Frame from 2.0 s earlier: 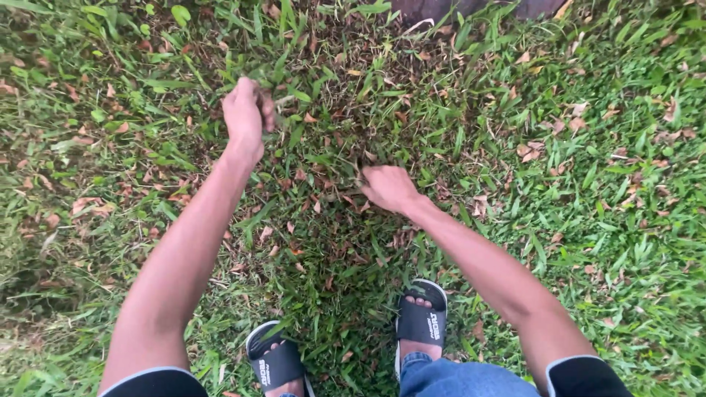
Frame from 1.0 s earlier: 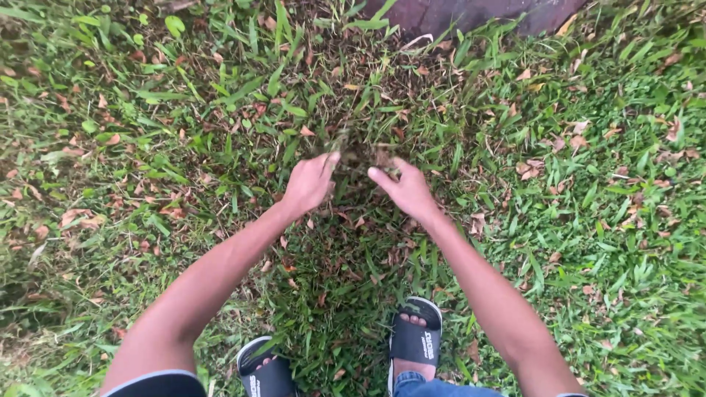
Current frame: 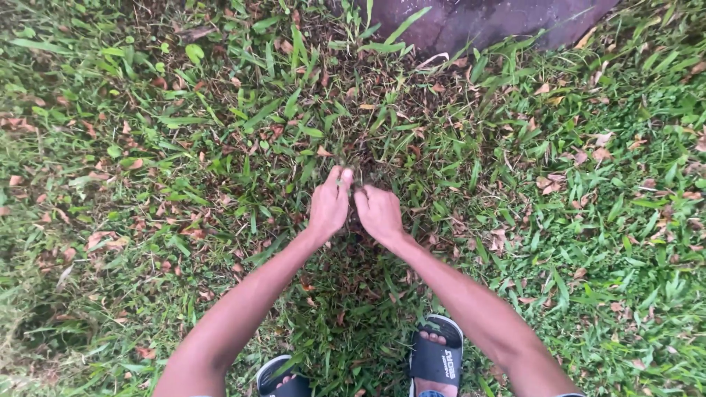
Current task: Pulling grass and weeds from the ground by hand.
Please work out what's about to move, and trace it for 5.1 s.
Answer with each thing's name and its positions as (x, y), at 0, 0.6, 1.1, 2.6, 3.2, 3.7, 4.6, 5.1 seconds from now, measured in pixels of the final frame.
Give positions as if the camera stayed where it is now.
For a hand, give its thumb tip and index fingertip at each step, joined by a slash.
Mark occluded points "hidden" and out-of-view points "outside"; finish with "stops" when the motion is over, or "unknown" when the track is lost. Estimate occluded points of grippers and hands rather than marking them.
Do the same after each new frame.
bunch of grass and weeds: (353, 180) (369, 189) (363, 192) (404, 185) (428, 181) (452, 194) (410, 208) (431, 192)
left hand: (347, 173)/(345, 172) (361, 210)/(362, 176) (361, 195)/(357, 181) (406, 186)/(395, 192) (441, 183)/(420, 189) (464, 197)/(447, 197) (416, 213)/(399, 203) (429, 201)/(428, 194)
right hand: (362, 193)/(362, 202) (371, 205)/(383, 215) (401, 211)/(400, 218) (421, 208)/(422, 214) (500, 181)/(515, 164) (486, 228)/(488, 233) (478, 223)/(478, 213) (468, 212)/(473, 208)

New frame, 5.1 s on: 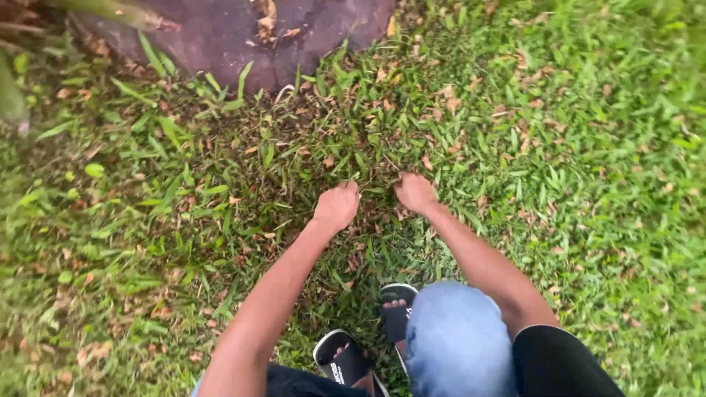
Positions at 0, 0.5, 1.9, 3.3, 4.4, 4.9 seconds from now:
bunch of grass and weeds: (352, 186) (372, 137) (421, 90) (444, 92) (379, 55) (360, 79)
left hand: (354, 195)/(351, 189) (366, 153)/(364, 153) (421, 92)/(419, 86) (446, 98)/(434, 97) (382, 52)/(377, 72) (376, 89)/(358, 67)
right hand: (397, 187)/(402, 180) (465, 155)/(468, 175) (439, 64)/(455, 20) (466, 102)/(450, 63) (412, 83)/(404, 43) (424, 128)/(419, 129)

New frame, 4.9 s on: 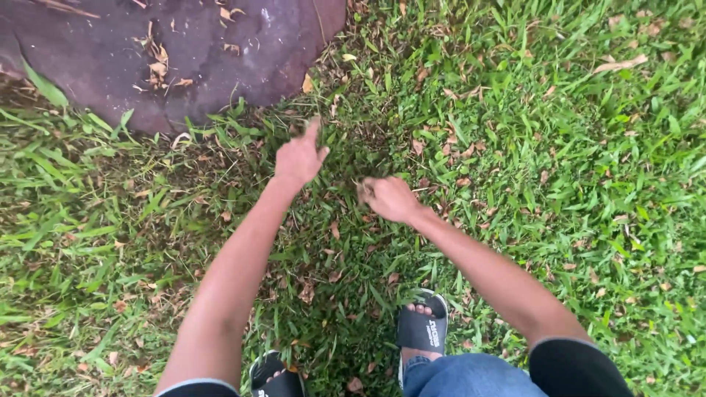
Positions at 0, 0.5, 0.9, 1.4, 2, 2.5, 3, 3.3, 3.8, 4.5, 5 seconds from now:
bunch of grass and weeds: (309, 135) (316, 164) (278, 166) (288, 177) (328, 181) (305, 170) (294, 154) (307, 161) (327, 187) (286, 171) (286, 176)
left hand: (323, 147)/(309, 122) (323, 169)/(314, 172) (284, 166)/(276, 168) (296, 180)/(283, 173) (310, 173)/(307, 171) (274, 153)/(268, 159) (311, 161)/(296, 163) (309, 170)/(303, 172) (332, 198)/(334, 197) (275, 178)/(270, 156) (277, 182)/(273, 175)
right hand: (365, 190)/(362, 190) (352, 152)/(372, 172) (328, 143)/(304, 124) (311, 146)/(304, 137) (355, 188)/(349, 179) (345, 178)/(334, 173) (350, 199)/(363, 205) (345, 163)/(349, 160) (281, 135)/(292, 131) (300, 181)/(309, 187) (336, 148)/(322, 131)

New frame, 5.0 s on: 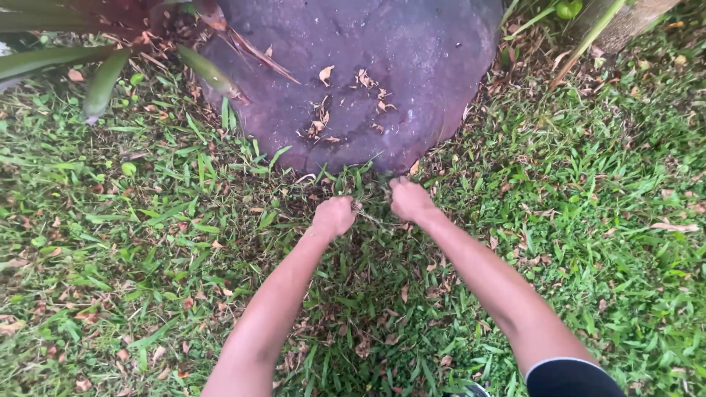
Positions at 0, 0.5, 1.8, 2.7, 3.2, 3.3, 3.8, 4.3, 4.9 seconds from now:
bunch of grass and weeds: (360, 208) (369, 226) (375, 201) (433, 208) (366, 191) (366, 188) (373, 187) (378, 202) (438, 253)
left hand: (352, 211)/(349, 205) (357, 217)/(359, 207) (375, 213)/(367, 221) (421, 217)/(432, 206) (369, 200)/(363, 191) (370, 197)/(365, 188) (368, 198)/(368, 173) (366, 200)/(381, 181) (457, 246)/(448, 231)
right hand: (406, 200)/(397, 184) (404, 251)/(395, 242) (402, 220)/(388, 214) (445, 195)/(445, 206) (395, 178)/(388, 165) (396, 178)/(393, 160) (403, 200)/(396, 191) (392, 221)/(389, 220) (410, 211)/(410, 213)

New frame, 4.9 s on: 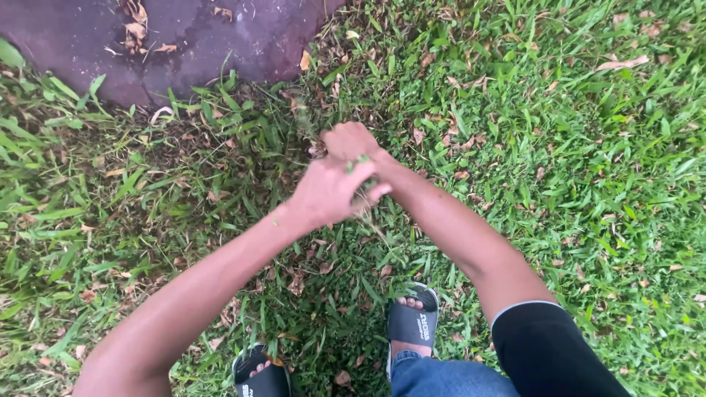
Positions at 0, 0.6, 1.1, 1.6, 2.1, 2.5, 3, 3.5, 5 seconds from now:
bunch of grass and weeds: (364, 198) (394, 228) (393, 223) (298, 198) (239, 213) (286, 167) (298, 176) (296, 180) (29, 389)
left hand: (383, 186)/(371, 169) (420, 234)/(431, 176) (414, 222)/(417, 194) (299, 193)/(288, 188) (241, 206)/(258, 189) (287, 171)/(306, 173) (294, 171)/(299, 195) (285, 167)/(297, 187) (45, 379)/(68, 368)
right hand: (335, 144)/(336, 146) (332, 152)/(332, 149) (332, 154)/(333, 152) (322, 163)/(313, 150) (248, 216)/(248, 213) (260, 147)/(274, 144) (311, 188)/(319, 189) (325, 203)/(325, 210) (53, 386)/(57, 368)

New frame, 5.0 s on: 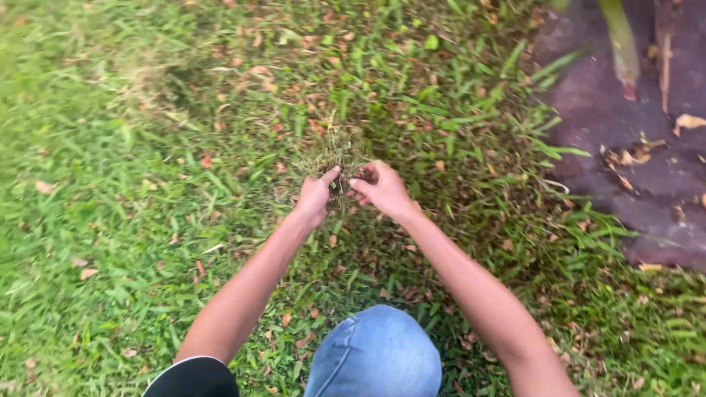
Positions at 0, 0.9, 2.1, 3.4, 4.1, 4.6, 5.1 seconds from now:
bunch of grass and weeds: (334, 163) (214, 114) hidden hidden hidden hidden hidden
left hand: (336, 167)/(341, 175) (224, 149)/(204, 143) (512, 265)/(529, 249) (566, 300)/(564, 289) (603, 320)/(619, 314) (628, 304)/(611, 295) (609, 237)/(589, 248)
right hand: (351, 181)/(358, 175) (302, 139)/(306, 108) (536, 304)/(557, 283) (579, 324)/(606, 307) (659, 365)/(640, 371) (672, 358)/(662, 376) (553, 250)/(567, 234)

